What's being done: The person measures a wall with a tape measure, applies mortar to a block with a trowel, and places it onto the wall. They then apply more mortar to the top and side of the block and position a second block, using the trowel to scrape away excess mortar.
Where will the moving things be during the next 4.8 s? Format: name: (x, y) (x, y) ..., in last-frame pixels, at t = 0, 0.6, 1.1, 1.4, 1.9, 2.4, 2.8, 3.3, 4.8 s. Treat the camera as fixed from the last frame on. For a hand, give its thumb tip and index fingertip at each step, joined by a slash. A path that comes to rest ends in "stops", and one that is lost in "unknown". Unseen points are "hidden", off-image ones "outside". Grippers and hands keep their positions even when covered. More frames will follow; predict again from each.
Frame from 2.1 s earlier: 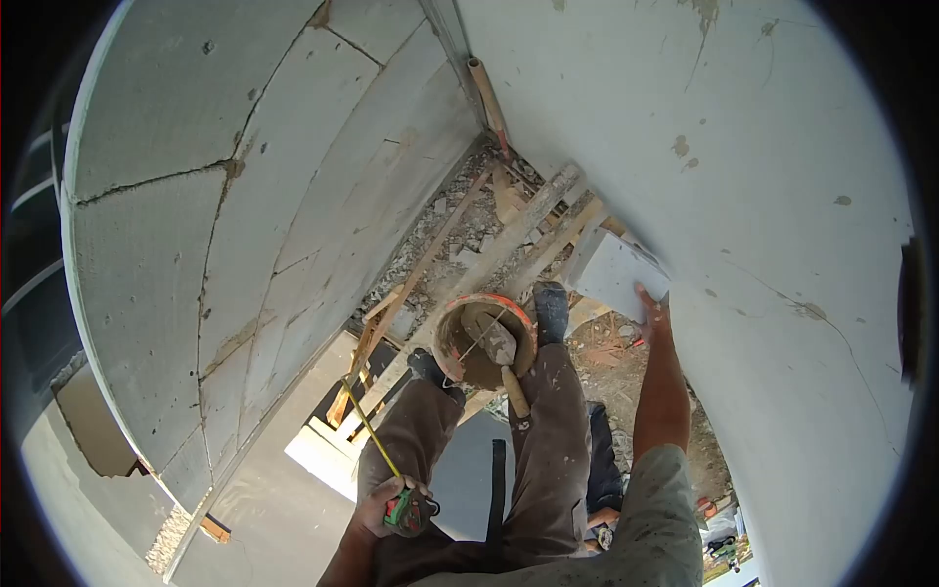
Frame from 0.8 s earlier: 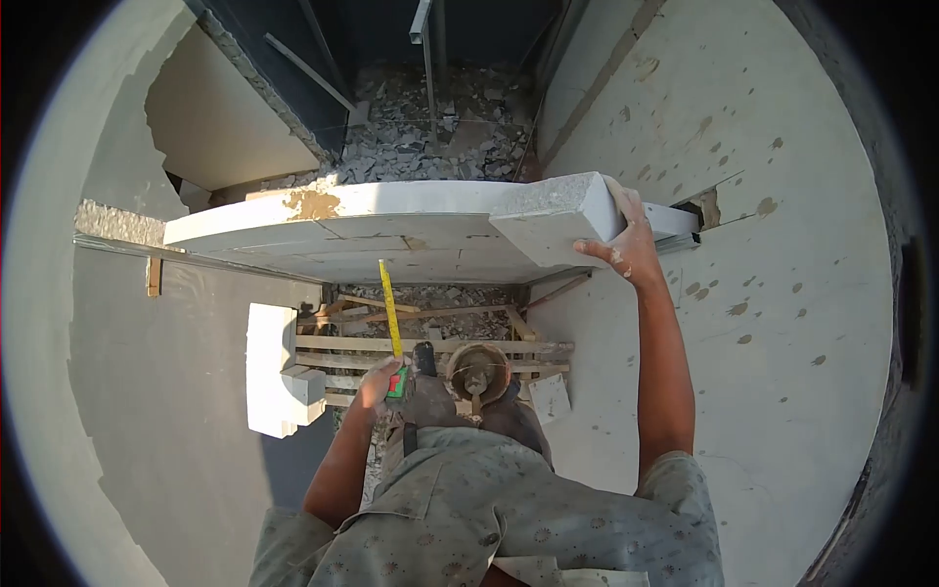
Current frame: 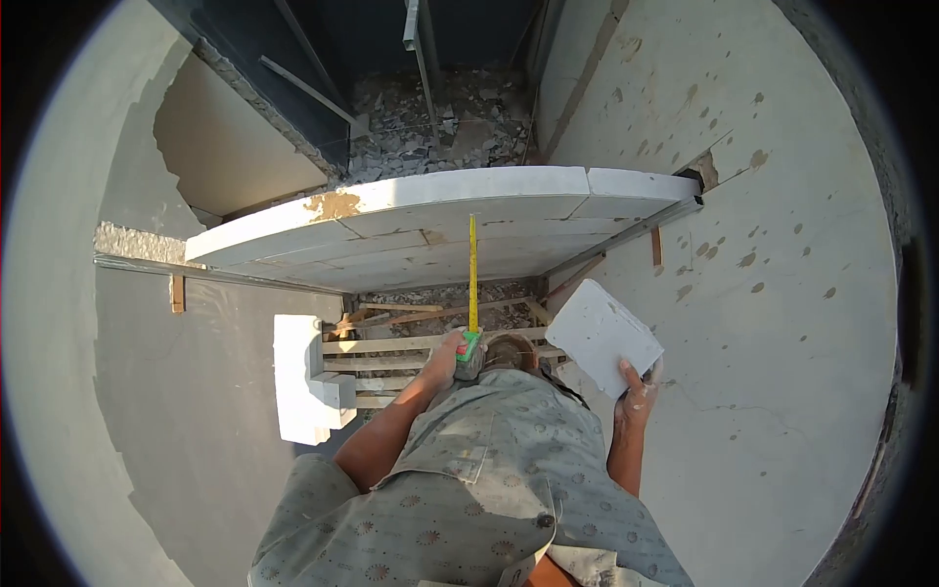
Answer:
green tape measure with yellow blade: (469, 349) (425, 182) stops
white concrete block: (603, 336) (598, 404) (592, 383) (551, 346) (480, 351) (497, 364) (562, 327) (587, 292) (409, 382)
trowel with wooden handle: (507, 372) (507, 372) (507, 372) (508, 373) (508, 374) (543, 370) (597, 338) (624, 385) (607, 239)
left hand: (459, 332)/(477, 341) (438, 188)/(428, 159) (488, 224)/(477, 208) (532, 327)/(518, 320) (482, 355)/(457, 340) (500, 376)/(480, 356) (558, 352)/(540, 313) (580, 315)/(557, 261) (415, 396)/(378, 370)
right hand: (623, 365)/(648, 342) (611, 427)/(639, 420) (610, 408)/(627, 397) (588, 356)/(591, 339) (496, 392)/(509, 389) (541, 397)/(543, 398) (580, 393)/(599, 374) (607, 439)/(627, 419) (609, 248)/(615, 240)

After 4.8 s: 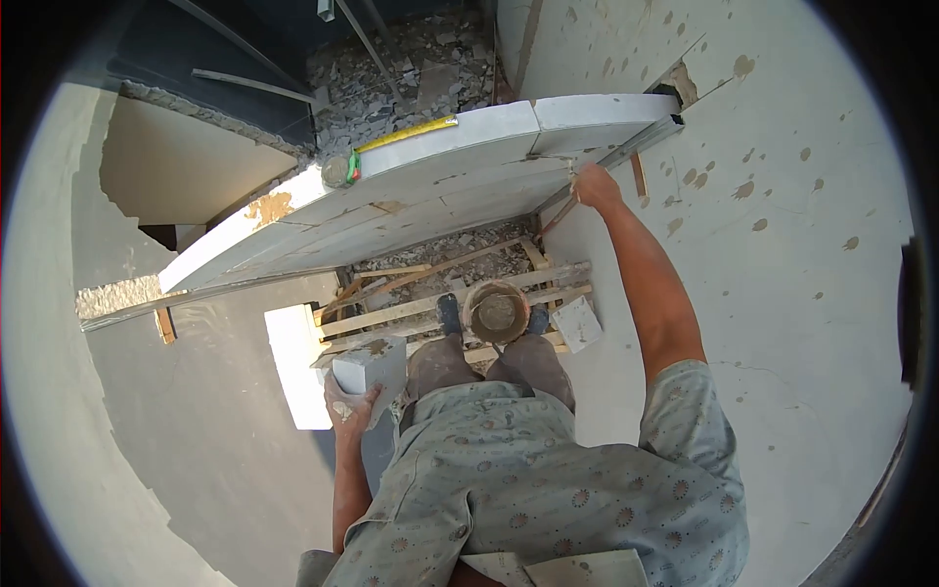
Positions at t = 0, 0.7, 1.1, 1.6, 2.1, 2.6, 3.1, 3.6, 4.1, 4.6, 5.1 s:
white concrete block: (371, 374) (377, 351) (476, 266) (538, 90) (537, 92) (535, 103) (539, 103) (538, 107) (531, 105) stops
trowel with wooden handle: (574, 176) (560, 192) (566, 281) (672, 281) (622, 88) (611, 97) (600, 92) (602, 130) (571, 120) stops
left hand: (378, 388)/(340, 367) (389, 370)/(348, 345) (470, 299)/(434, 246) (527, 115)/(512, 45) (522, 115)/(517, 59) (518, 125)/(518, 66) (522, 128)/(526, 67) (523, 124)/(529, 63) (520, 126)/(523, 64) stops
right hand: (575, 187)/(582, 177) (598, 251)/(600, 236) (559, 365)/(572, 338) (623, 358)/(643, 337) (560, 176)/(591, 153) (540, 180)/(575, 160) (536, 167)/(570, 152) (540, 180)/(566, 177) (521, 181)/(547, 174) stops

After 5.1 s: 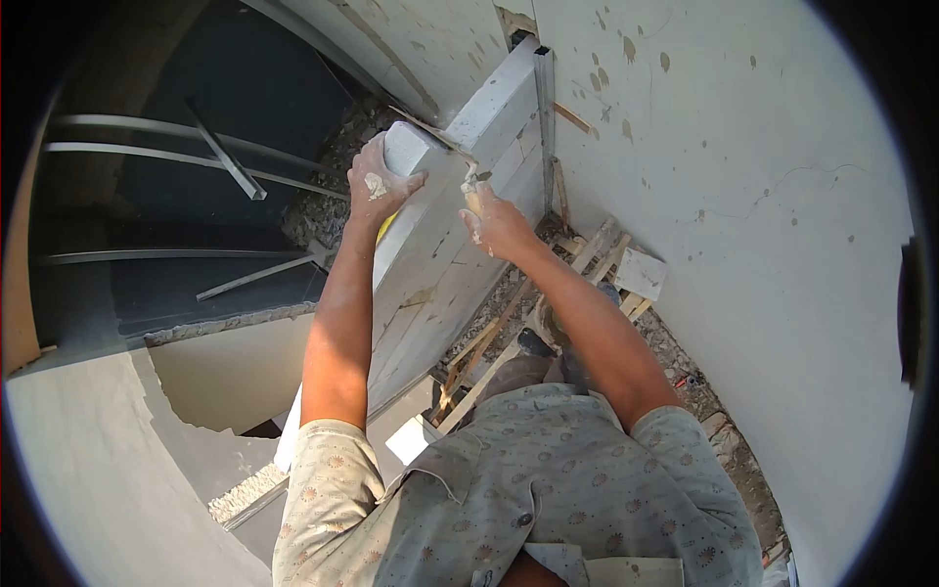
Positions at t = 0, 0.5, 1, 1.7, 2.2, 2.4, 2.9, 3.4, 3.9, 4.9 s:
white concrete block: (415, 156) (418, 156) (418, 156) (435, 136) stops
trowel with wooden handle: (452, 147) (455, 142) (455, 129) (495, 67) (463, 117) (461, 102) (467, 82) (464, 93) (462, 95) (460, 129)
left hand: (422, 178)/(386, 136) (422, 181)/(384, 140) (420, 178)/(384, 139) (432, 140)/(396, 107) stops
right hand: (461, 211)/(477, 192) (463, 208)/(477, 190) (463, 203)/(479, 183) (515, 141)/(525, 115) (486, 178)/(491, 157) (483, 161)/(492, 136) (482, 152)/(493, 122) (477, 158)/(490, 131) (474, 163)/(487, 137) (479, 181)/(489, 168)

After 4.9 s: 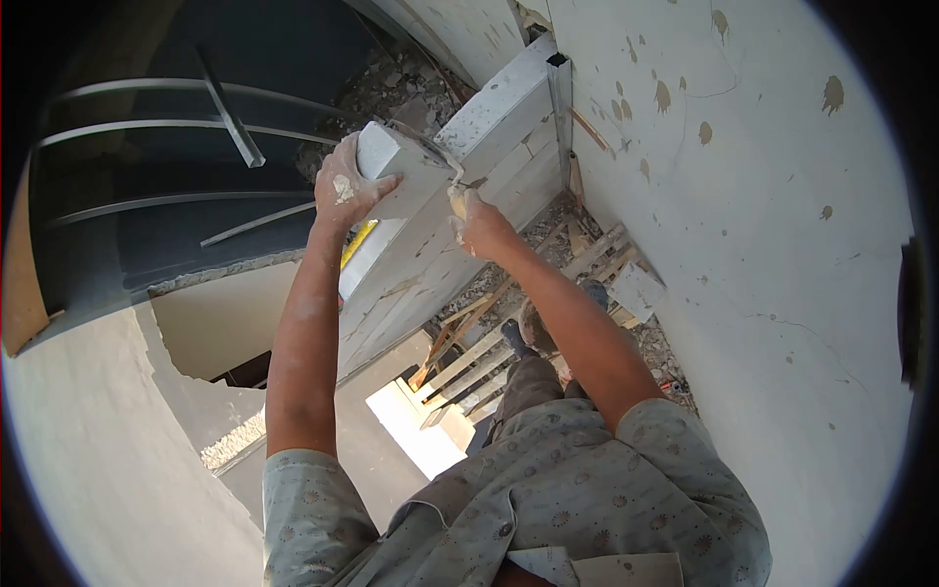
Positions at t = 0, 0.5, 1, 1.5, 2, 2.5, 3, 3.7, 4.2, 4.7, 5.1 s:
trowel with wooden handle: (439, 154) (448, 151) (452, 146) (443, 126) (403, 125) (416, 149) (409, 101) (425, 131) (421, 139) (411, 128) (421, 102)
right hand: (450, 220)/(467, 202) (453, 207)/(472, 199) (457, 209)/(476, 199) (454, 200)/(476, 187) (430, 227)/(450, 198) (435, 230)/(449, 205) (413, 212)/(433, 184) (431, 209)/(451, 186) (429, 215)/(447, 187) (423, 215)/(443, 186) (425, 193)/(447, 166)

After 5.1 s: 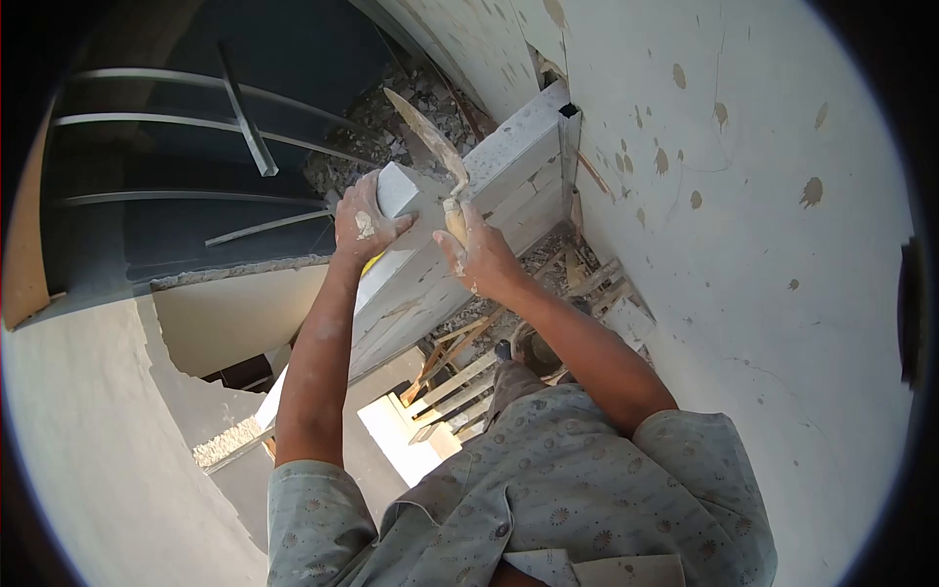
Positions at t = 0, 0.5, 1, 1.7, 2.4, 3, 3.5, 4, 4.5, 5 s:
trowel with wooden handle: (442, 151) (438, 172) (454, 186) (442, 191) (452, 179) (436, 169) (430, 193) (446, 202) (447, 199) (520, 206)
right hand: (439, 238)/(460, 213) (443, 249)/(463, 229) (452, 248)/(472, 233) (447, 259)/(464, 242) (456, 253)/(474, 238) (445, 253)/(461, 230) (440, 273)/(456, 250) (442, 274)/(460, 251) (452, 265)/(469, 252) (517, 278)/(536, 254)

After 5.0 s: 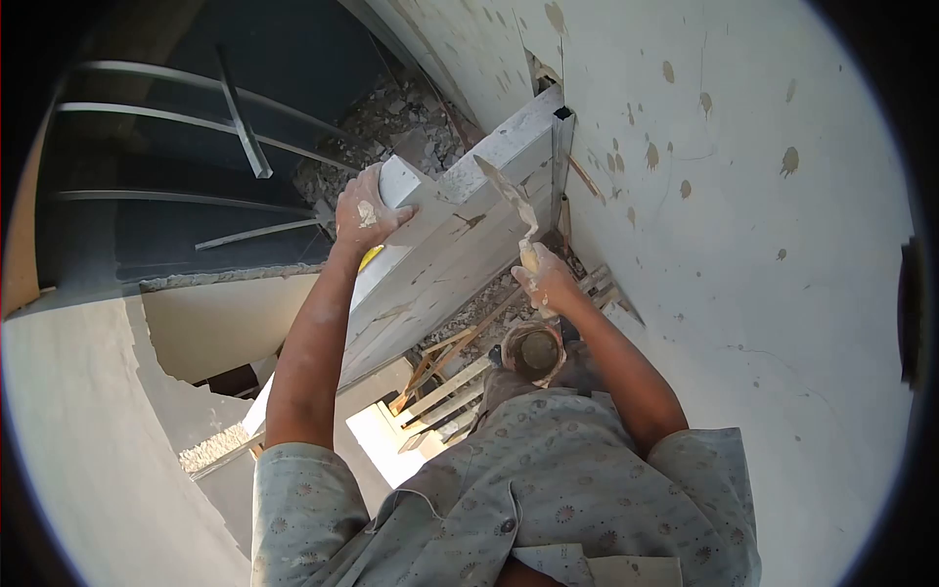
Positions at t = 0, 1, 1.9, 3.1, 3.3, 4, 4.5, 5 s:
green tape measure with yellow blade: (370, 258) (370, 258) (370, 258) (370, 258) (370, 258) (370, 258) (370, 258) (290, 354)
white concrete block: (415, 198) (415, 485) (344, 397) (417, 260) (409, 224) stops
trowel with wooden handle: (516, 203) (499, 145) (457, 271) (525, 182) (552, 229) (524, 157) (656, 171) (618, 225)
left hand: (413, 208)/(382, 166) (426, 485)/(396, 489) (344, 418)/(340, 397) (419, 286)/(425, 275) (410, 248)/(421, 243) (412, 252)/(427, 247) (409, 253)/(427, 249) (335, 320)/(307, 322)
right hand: (514, 272)/(532, 250) (515, 173)/(525, 175) (458, 346)/(472, 322) (517, 283)/(538, 267) (559, 309)/(579, 298) (547, 294)/(568, 256) (630, 366)/(670, 300) (598, 370)/(629, 323)

